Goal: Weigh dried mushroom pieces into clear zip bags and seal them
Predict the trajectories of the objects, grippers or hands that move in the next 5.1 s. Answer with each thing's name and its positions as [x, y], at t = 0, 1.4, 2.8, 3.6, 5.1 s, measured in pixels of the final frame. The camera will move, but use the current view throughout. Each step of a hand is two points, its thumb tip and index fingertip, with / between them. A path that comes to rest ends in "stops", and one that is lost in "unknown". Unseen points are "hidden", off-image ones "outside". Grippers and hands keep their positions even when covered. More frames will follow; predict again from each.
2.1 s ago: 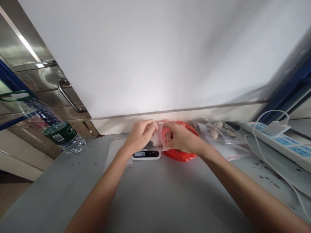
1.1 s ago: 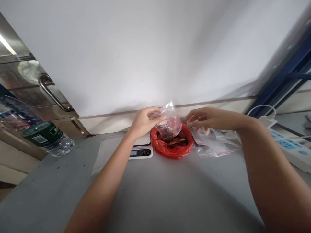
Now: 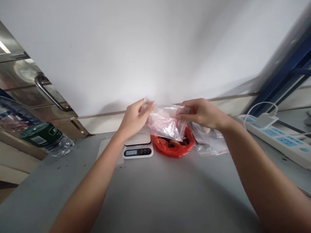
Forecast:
clear zip bag: [166, 121] [102, 157] stops
clear zip bag: [208, 133] [208, 133] [208, 119] [157, 125] [156, 133]
left hand: [156, 103]/[153, 111] [115, 151]/[119, 143] [171, 148]/[173, 136] [139, 135]/[144, 107] [163, 135]/[153, 141]
right hand: [174, 118]/[181, 119] [109, 175]/[110, 177] [219, 113]/[208, 114] [157, 120]/[163, 126] [158, 138]/[167, 137]

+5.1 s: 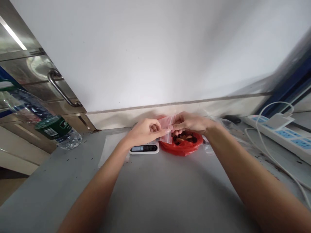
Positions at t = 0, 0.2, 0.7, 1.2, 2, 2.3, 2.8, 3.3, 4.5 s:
clear zip bag: [163, 129] [163, 129] [160, 130] [157, 128] [171, 115] [172, 118] [180, 119] [179, 114] [99, 151]
left hand: [171, 131]/[160, 137] [171, 136]/[160, 138] [167, 130]/[165, 138] [152, 124]/[149, 130] [154, 114]/[153, 110] [160, 112]/[159, 103] [167, 107]/[165, 100] [167, 108]/[162, 95] [86, 110]/[91, 108]
right hand: [166, 134]/[174, 134] [165, 133]/[175, 134] [159, 132]/[164, 130] [161, 130]/[173, 129] [181, 123]/[168, 112] [194, 122]/[205, 125] [190, 111]/[194, 115] [189, 106]/[191, 109] [120, 141]/[112, 142]

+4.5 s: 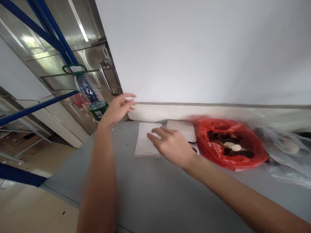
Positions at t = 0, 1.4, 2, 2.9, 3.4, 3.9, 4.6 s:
clear zip bag: [147, 139] [155, 136] [167, 134] stops
clear zip bag: [284, 147] [284, 147] [284, 147] [262, 134] [245, 123] [217, 120] [208, 128]
left hand: [133, 97]/[134, 95] [155, 123]/[152, 119] [226, 143]/[221, 137] [250, 133]/[240, 116] [238, 106]/[219, 110] [198, 95]/[190, 100] [229, 138]/[215, 143]
right hand: [161, 133]/[151, 133] [159, 150]/[158, 146] [293, 128]/[288, 124] unknown

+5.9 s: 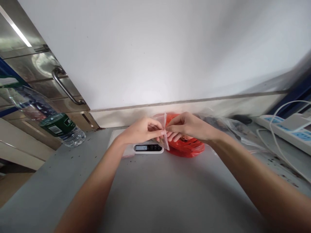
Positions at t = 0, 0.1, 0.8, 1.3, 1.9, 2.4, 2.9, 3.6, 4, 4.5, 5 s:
clear zip bag: [161, 131] [160, 131] [158, 133] [157, 129] [165, 112] [179, 110] [194, 110] [193, 118] [192, 112] [187, 103] [183, 119]
left hand: [168, 133]/[165, 141] [169, 134]/[166, 141] [161, 136]/[162, 140] [159, 125]/[157, 131] [150, 108]/[151, 105] [172, 103]/[171, 105] [187, 99]/[189, 101] [190, 102]/[183, 104] [184, 116]/[180, 114] [178, 113]/[173, 109] [165, 110]/[161, 119]
right hand: [161, 134]/[167, 139] [161, 134]/[168, 139] [167, 132]/[173, 138] [166, 128]/[160, 128] [169, 124]/[164, 94] [201, 112]/[199, 113] [202, 120]/[216, 121] [205, 110]/[207, 112] [205, 102]/[210, 104] [197, 111]/[206, 115] unknown

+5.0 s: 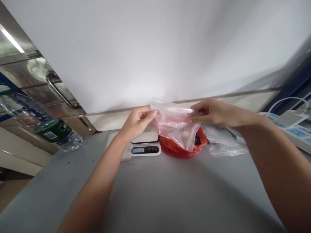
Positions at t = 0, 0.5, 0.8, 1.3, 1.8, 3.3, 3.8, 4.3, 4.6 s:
clear zip bag: [176, 122] [162, 123] [159, 121] [105, 150] [112, 149] [108, 147] stops
clear zip bag: [228, 135] [228, 135] [228, 135] [228, 135] [228, 135] [228, 135] [228, 125] [201, 126] [177, 128]
left hand: [159, 112]/[156, 121] [154, 108]/[149, 121] [143, 123]/[135, 124] [98, 126]/[100, 129] [121, 143]/[126, 137] [188, 140]/[190, 141] [179, 128]/[178, 120] [180, 121]/[176, 101] [171, 116]/[169, 123]

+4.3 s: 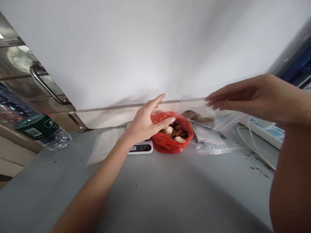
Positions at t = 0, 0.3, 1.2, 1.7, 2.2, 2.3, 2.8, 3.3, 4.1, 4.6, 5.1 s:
clear zip bag: [191, 126] [169, 127] [154, 130] [152, 130] [152, 129] [152, 129] [143, 126] [149, 129] [147, 129] [145, 128] [152, 124]
left hand: [172, 120]/[169, 100] [163, 114]/[161, 121] [162, 135]/[151, 139] [157, 132]/[157, 138] [157, 132]/[159, 137] [157, 132]/[159, 137] [144, 127]/[143, 134] [153, 133]/[151, 142] [150, 127]/[147, 130] [152, 133]/[149, 134] [153, 122]/[154, 123]

